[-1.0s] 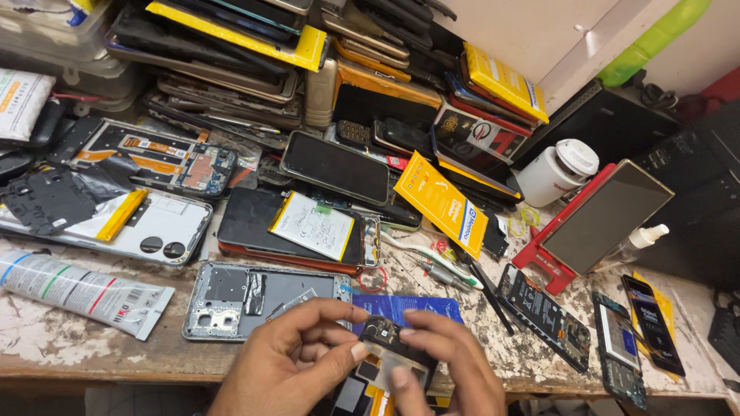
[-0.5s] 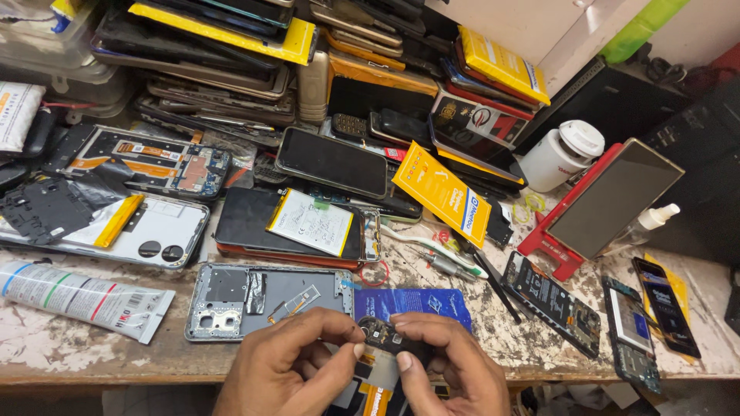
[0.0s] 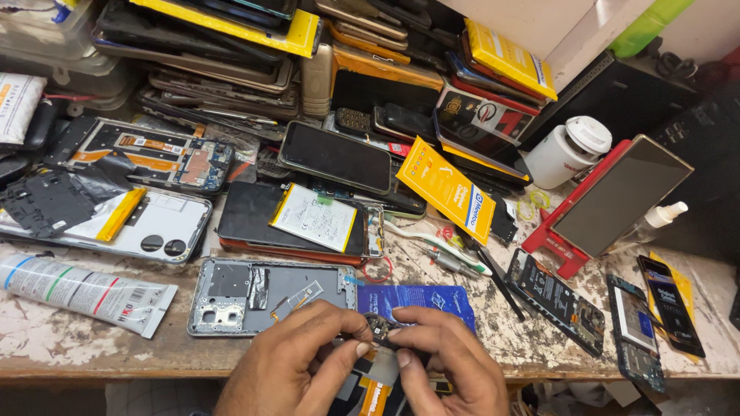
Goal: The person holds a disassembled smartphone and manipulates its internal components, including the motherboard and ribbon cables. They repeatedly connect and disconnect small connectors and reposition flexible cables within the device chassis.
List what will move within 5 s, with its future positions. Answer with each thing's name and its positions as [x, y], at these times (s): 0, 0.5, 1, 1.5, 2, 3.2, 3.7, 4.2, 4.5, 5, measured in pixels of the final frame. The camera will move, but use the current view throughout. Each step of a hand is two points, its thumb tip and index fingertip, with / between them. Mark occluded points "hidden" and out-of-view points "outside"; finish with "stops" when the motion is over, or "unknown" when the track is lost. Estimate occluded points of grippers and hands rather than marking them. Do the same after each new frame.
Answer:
disassembled black smartphone with orange ribbon cable: [378, 370] [380, 374] [391, 375] [392, 376] [388, 377] [388, 375] [386, 372] [385, 373] [383, 373] [376, 372]
left hand: [355, 347]/[361, 328] [356, 348]/[361, 327] [361, 353]/[365, 337] [367, 355]/[368, 341] [365, 361]/[367, 336] [357, 369]/[372, 317] [343, 370]/[372, 326] [356, 369]/[372, 326] [352, 368]/[368, 328] [350, 350]/[360, 329]
right hand: [404, 352]/[398, 333] [406, 362]/[387, 346] [416, 372]/[403, 354] [417, 383]/[394, 356] [401, 378]/[399, 344] [420, 385]/[387, 359] [423, 370]/[389, 348] [420, 375]/[388, 352] [417, 379]/[385, 350] [401, 382]/[371, 349]

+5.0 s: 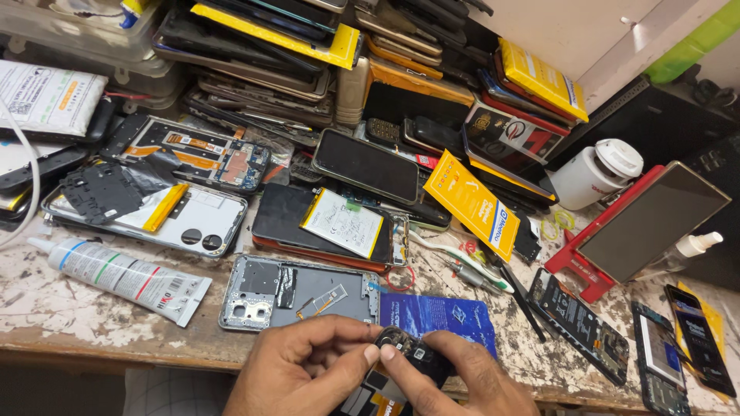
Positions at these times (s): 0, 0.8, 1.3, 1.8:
disassembled black smartphone with orange ribbon cable: [391, 381] [377, 377] [377, 378] [372, 383]
left hand: [367, 357]/[377, 337] [352, 347]/[364, 328] [352, 359]/[366, 330] [352, 354]/[357, 337]
right hand: [415, 394]/[388, 358] [410, 383]/[382, 356] [411, 384]/[384, 356] [404, 400]/[371, 365]

